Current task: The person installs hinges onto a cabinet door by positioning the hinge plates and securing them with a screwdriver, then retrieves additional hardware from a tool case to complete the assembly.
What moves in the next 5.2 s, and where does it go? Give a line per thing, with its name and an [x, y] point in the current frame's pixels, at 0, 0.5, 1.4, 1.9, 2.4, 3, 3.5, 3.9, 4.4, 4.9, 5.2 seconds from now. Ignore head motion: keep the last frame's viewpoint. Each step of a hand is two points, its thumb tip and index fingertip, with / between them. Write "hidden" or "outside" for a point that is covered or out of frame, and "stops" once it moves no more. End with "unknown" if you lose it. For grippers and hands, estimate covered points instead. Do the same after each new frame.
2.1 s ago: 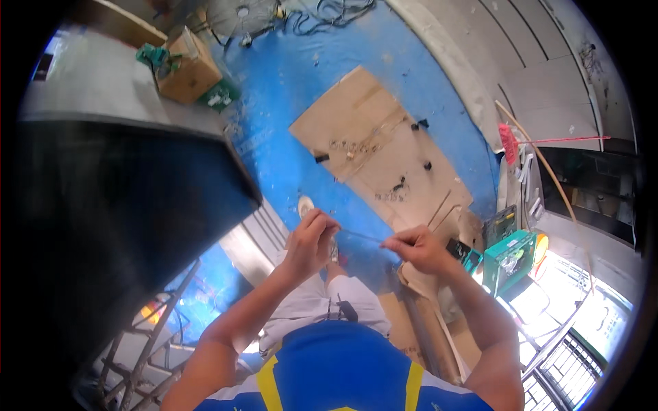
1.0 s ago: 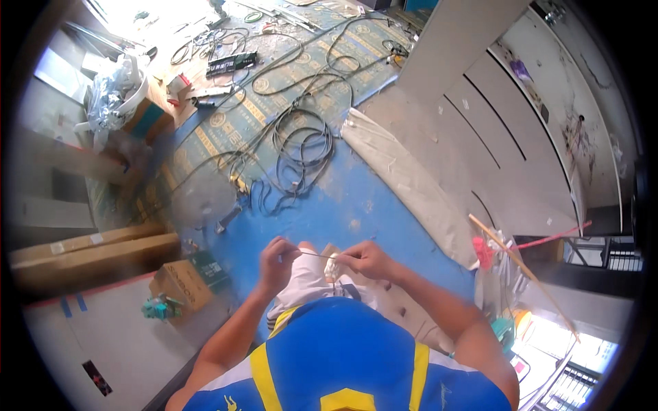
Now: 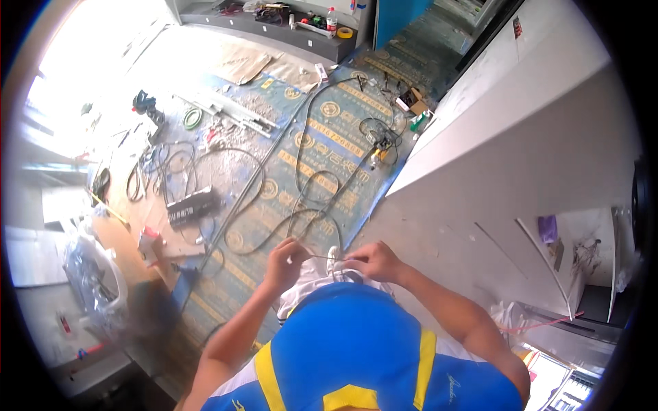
blue and black screwdriver: [340, 259] [352, 100] outside outside outside outside outside outside outside outside outside
left hand: [305, 256]/[305, 255] [323, 89]/[323, 88] outside outside outside outside outside outside outside outside outside
right hand: [349, 264]/[350, 262] [358, 99]/[354, 116] outside outside outside outside outside outside outside outside outside

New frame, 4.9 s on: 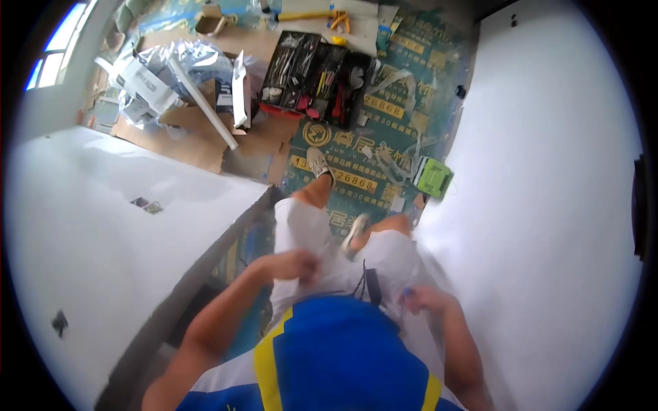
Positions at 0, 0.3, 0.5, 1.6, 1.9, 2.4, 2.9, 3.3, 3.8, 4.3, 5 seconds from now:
blue and black screwdriver: [407, 294] [370, 124] [333, 90] hidden hidden hidden hidden hidden [316, 62] [334, 52] [320, 59]
left hand: [316, 278]/[313, 279] [355, 174]/[352, 173] [349, 147]/[346, 147] [345, 153]/[343, 151] [346, 158]/[343, 156] stops
right hand: [403, 299]/[401, 300] [370, 126]/[366, 137] [330, 93]/[329, 103] [316, 63]/[310, 56] [320, 64]/[314, 53] [318, 62]/[312, 56] [316, 56]/[310, 46] [317, 57]/[310, 49] [324, 52]/[322, 48] [350, 40]/[348, 38] [324, 46]/[321, 44]

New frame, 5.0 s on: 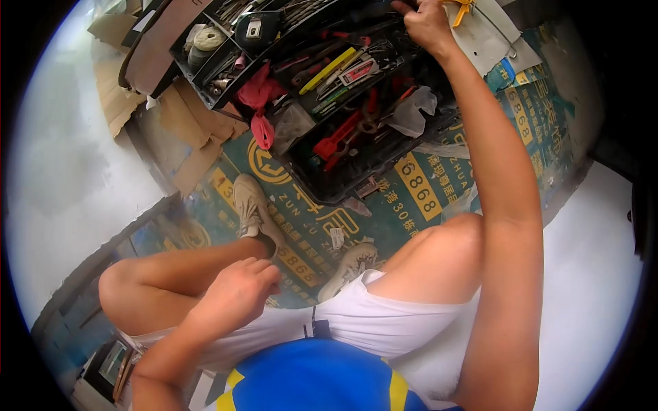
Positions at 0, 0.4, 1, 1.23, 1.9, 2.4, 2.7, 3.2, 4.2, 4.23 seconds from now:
blue and black screwdriver: [365, 12] [349, 20] [321, 35] stops
red and black screwdriver: [333, 34] [332, 40] [438, 38] [369, 185] [346, 249] [344, 239] [343, 241] [325, 247] [322, 38] [322, 38]
left hand: [272, 290]/[269, 287] [274, 291]/[271, 288] [285, 285]/[283, 282] [246, 250]/[249, 248] [242, 248]/[249, 243] [246, 238]/[248, 235] [241, 241]/[245, 238] [235, 245]/[252, 243] [276, 253]/[272, 255] [275, 254]/[271, 256]
right hand: [394, 1]/outside [342, 27]/[344, 19] [448, 53]/[442, 43] [395, 196]/[388, 174] [376, 266]/[374, 237] [370, 249]/[362, 228] [365, 249]/[354, 230] [348, 252]/[337, 240] [336, 41]/[334, 30] [337, 43]/[336, 32]

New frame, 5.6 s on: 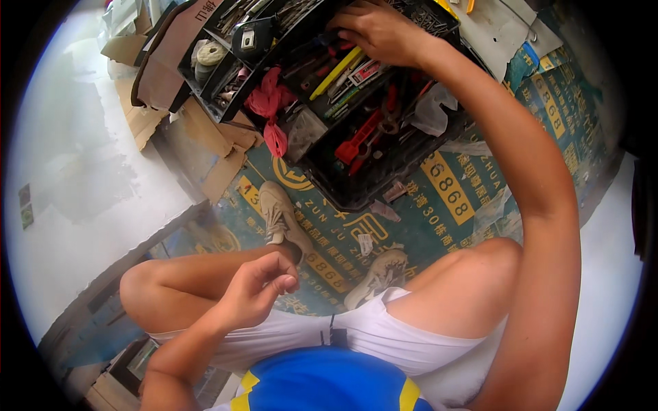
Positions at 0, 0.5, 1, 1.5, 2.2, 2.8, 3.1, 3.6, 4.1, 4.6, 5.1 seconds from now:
gray screwdriver with blue collar: hidden hidden hidden [434, 27] [287, 257] [287, 262] [292, 267] [307, 275] outside hidden hidden
left hand: [293, 279]/[292, 282] [299, 282]/[297, 285] [305, 282]/[303, 285] [286, 277]/[287, 278] [260, 258]/[266, 254] [264, 260]/[260, 257] [268, 266]/[262, 266] [274, 264]/[274, 267] [237, 306]/[234, 318] unknown
right hand: [346, 34]/[338, 26] [338, 5]/outside [363, 30]/[362, 26] outside [314, 264]/[299, 256] [313, 266]/[287, 257] [315, 271]/[305, 261] [327, 279]/[313, 269] [249, 378]/[247, 371] unknown

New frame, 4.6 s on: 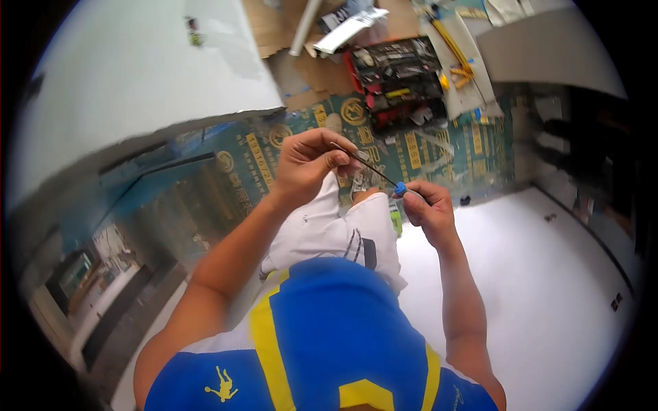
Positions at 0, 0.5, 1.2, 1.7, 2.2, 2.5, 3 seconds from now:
gray screwdriver with blue collar: [397, 187] [305, 238] [159, 274] [134, 273] [114, 264] [101, 264] [100, 273]
left hand: [346, 155]/[352, 150] [225, 239]/[237, 230] [150, 278]/[152, 279] [140, 288]/[142, 286] [120, 279]/[122, 277] [103, 273]/[104, 272] [104, 284]/[104, 283]
right hand: [406, 197]/[399, 198] [314, 240]/[314, 249] [161, 266]/[171, 268] [135, 271]/[138, 267] [117, 262]/[118, 259] [103, 260]/[105, 260] [99, 273]/[101, 272]

